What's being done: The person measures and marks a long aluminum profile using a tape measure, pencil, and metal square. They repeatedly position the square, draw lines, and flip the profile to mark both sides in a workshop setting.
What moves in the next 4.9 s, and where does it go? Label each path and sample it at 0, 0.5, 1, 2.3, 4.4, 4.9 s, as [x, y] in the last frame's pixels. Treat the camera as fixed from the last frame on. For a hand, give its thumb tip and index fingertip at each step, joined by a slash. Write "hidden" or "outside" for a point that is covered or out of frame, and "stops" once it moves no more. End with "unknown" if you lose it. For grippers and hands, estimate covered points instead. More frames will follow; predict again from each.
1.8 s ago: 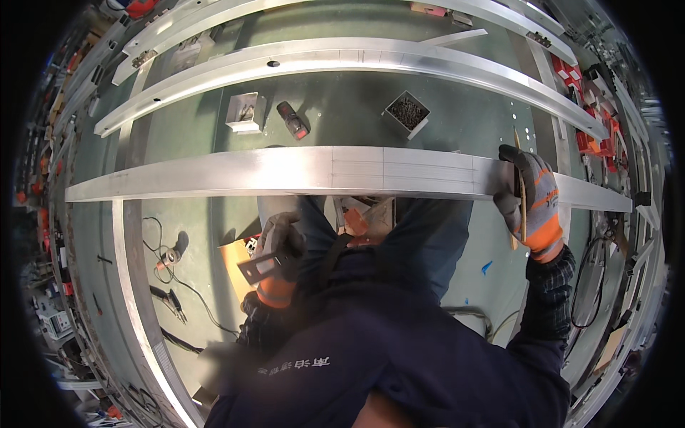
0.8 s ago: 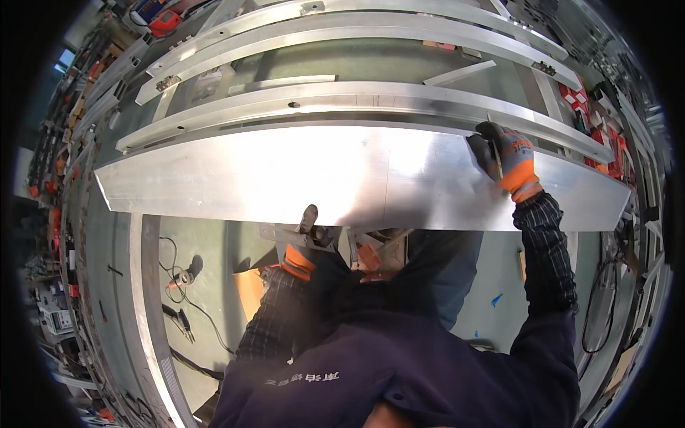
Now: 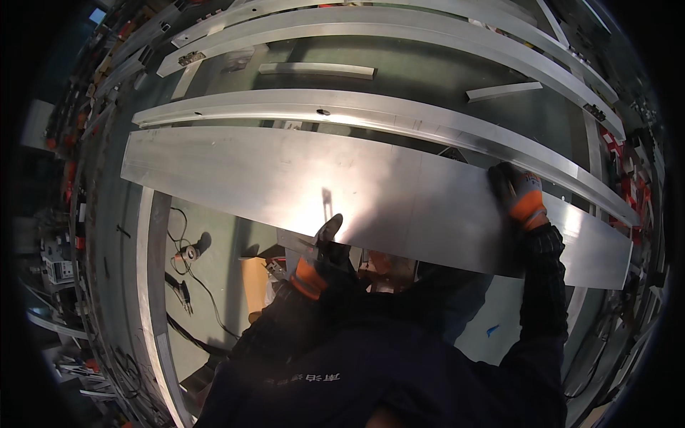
wide aluminum profile: [369, 193] [373, 189] [379, 184] [379, 184] [444, 229] [412, 256]
narrow aluminum profile with round holes: [385, 113] [385, 113] [385, 113] [367, 110] [448, 174] [422, 198]
slotted metal strike plate: [324, 230] [254, 238] [306, 193] [307, 211] stops
wooden pencil: [512, 187] [551, 190] [503, 145] hidden hidden hidden
left hand: [341, 241]/[339, 228] [269, 230]/[278, 222] [290, 159]/[268, 141] [339, 99]/[313, 89] [395, 146]/[388, 139] [394, 183]/[391, 177]
right hand: [495, 176]/[498, 170] [528, 171]/[522, 160] [487, 136]/[496, 119] [524, 143]/[517, 134] [537, 267]/[520, 250] [515, 290]/[519, 279]

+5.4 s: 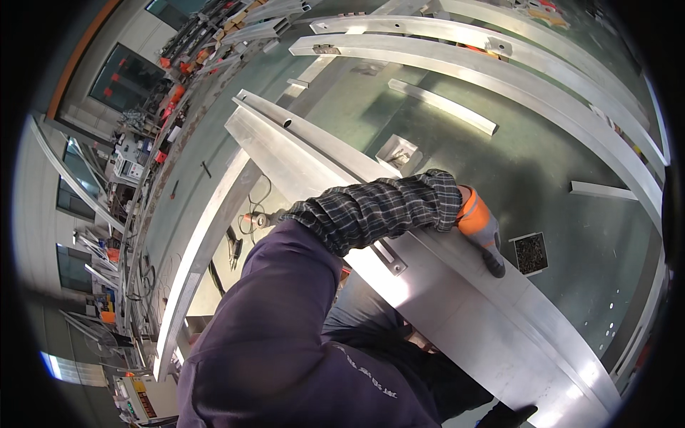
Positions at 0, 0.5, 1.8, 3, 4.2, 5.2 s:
wide aluminum profile: [455, 305] [435, 285] stops
narrow aluminum profile with round holes: [487, 273] [455, 235] stops
wooden pencil: hidden [509, 425] [464, 354] [452, 340] [452, 348] [417, 379]
left hand: [494, 271]/[488, 259] [390, 247]/[404, 210] [326, 307]/[324, 306] [335, 295]/[336, 293] [313, 286]/[316, 294] [349, 377]/[397, 346]
right hand: [545, 392]/[541, 373] [508, 427]/[507, 416] [458, 335]/[469, 323] [450, 333]/[449, 317] [454, 331]/[453, 321] [393, 371]/[404, 351]

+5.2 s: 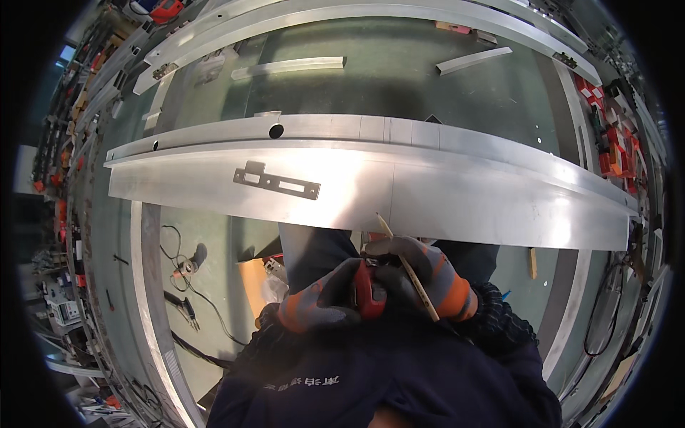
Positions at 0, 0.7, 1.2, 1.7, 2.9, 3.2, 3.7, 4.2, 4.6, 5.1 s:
wooden pencil: [408, 267] [431, 173] [383, 100] [379, 107] [377, 110] [377, 113] [377, 114] [377, 110] [382, 106] [382, 112]
red tape measure: [367, 291] [364, 241] [362, 241] [376, 210] [384, 176] [387, 181] [387, 180] stops
left hand: [347, 320]/[366, 261] [369, 264]/[368, 231] [365, 216]/[355, 203] [355, 181]/[341, 164] [361, 168]/[350, 151] [359, 167]/[348, 154] [363, 167]/[348, 156] [371, 160]/[352, 163] [373, 163]/[350, 156] [374, 166]/[348, 154]
right hand: [379, 277]/[372, 250] [401, 181]/[388, 156] [369, 107]/[357, 97] [358, 118]/[350, 105] [366, 116]/[350, 102] [364, 120]/[350, 106] [364, 123]/[349, 106] [367, 114]/[352, 103] [369, 110]/[354, 98] [366, 116]/[351, 102]

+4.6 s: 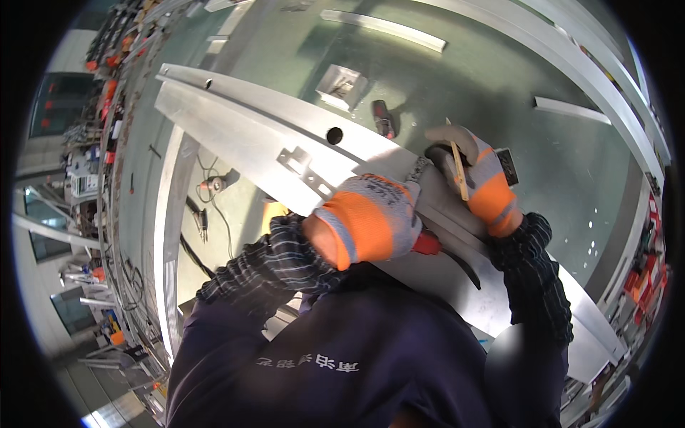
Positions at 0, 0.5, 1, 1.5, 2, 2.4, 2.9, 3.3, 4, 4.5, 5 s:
wooden pencil: [457, 160] [454, 167] [453, 166] [452, 167] [464, 166] [507, 199] [478, 213] [473, 215] [473, 217] [475, 216] [497, 211]
left hand: [416, 225]/[400, 198] [415, 228]/[399, 192] [414, 231]/[402, 189] [417, 232]/[402, 192] [417, 231]/[399, 190] [405, 228]/[410, 187] [398, 229]/[411, 187] [400, 232]/[412, 187] [401, 232]/[412, 187] [402, 233]/[411, 187] [406, 235]/[412, 188]
right hand: [442, 157]/[432, 136] [436, 162]/[427, 140] [438, 164]/[427, 142] [434, 164]/[427, 141] [441, 152]/[433, 134] [448, 195]/[453, 167] [440, 207]/[442, 189] [439, 209]/[439, 190] [437, 209]/[437, 191] [441, 209]/[440, 191] [463, 197]/[466, 184]

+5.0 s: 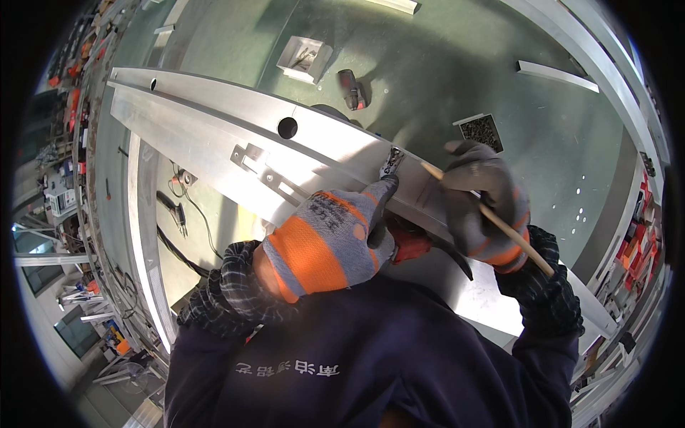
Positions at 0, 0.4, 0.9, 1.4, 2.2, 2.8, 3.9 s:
wooden pencil: [489, 215] [543, 249] [550, 250] [539, 254] [535, 262] [531, 265] [524, 265]
red tape measure: [410, 243] [443, 269] [463, 291] [459, 284] [465, 277] [473, 280] [472, 280]
left hand: [382, 239]/[386, 181] [415, 266]/[437, 213] [440, 269]/[470, 225] [438, 266]/[471, 223] [446, 270]/[473, 221] [456, 280]/[475, 225] [456, 282]/[468, 226]
right hand: [448, 196]/[452, 183] [523, 221]/[527, 217] [533, 224]/[535, 218] [511, 234]/[521, 224] [505, 248]/[510, 235] [500, 253]/[506, 238] [494, 254]/[498, 240]

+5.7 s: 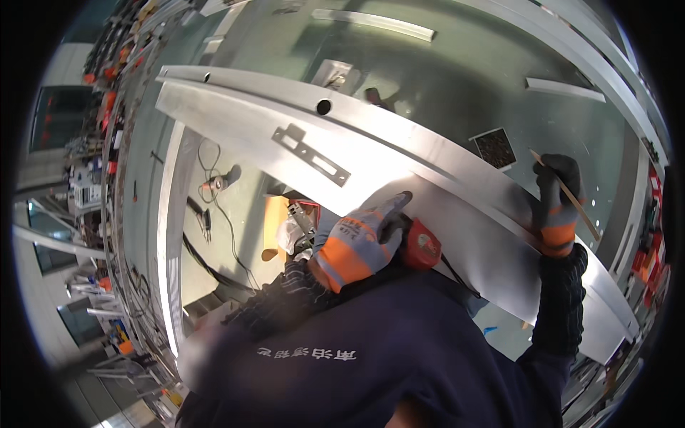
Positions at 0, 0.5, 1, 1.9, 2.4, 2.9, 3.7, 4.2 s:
slotted metal strike plate: [310, 155] [309, 159] [305, 184] [420, 212] [421, 210] [411, 210] [447, 149] [448, 149]
wooden pencil: [567, 193] [569, 187] [568, 221] [504, 275] [500, 268] [483, 261] [509, 208] [511, 201]
red tape measure: [421, 245] [401, 248] stops
left hand: [393, 232]/[403, 197] [328, 211]/[327, 156] [312, 204]/[320, 190] [384, 218]/[410, 183] [356, 211]/[384, 167] [360, 214]/[369, 170] [398, 140]/[409, 117] [395, 134]/[408, 120]
right hand: [549, 170]/[545, 160] [553, 166]/[549, 155] [557, 178]/[558, 155] [470, 263]/[479, 248] [475, 258]/[484, 233] [461, 256]/[471, 215] [496, 199]/[504, 171] [495, 192]/[504, 166]

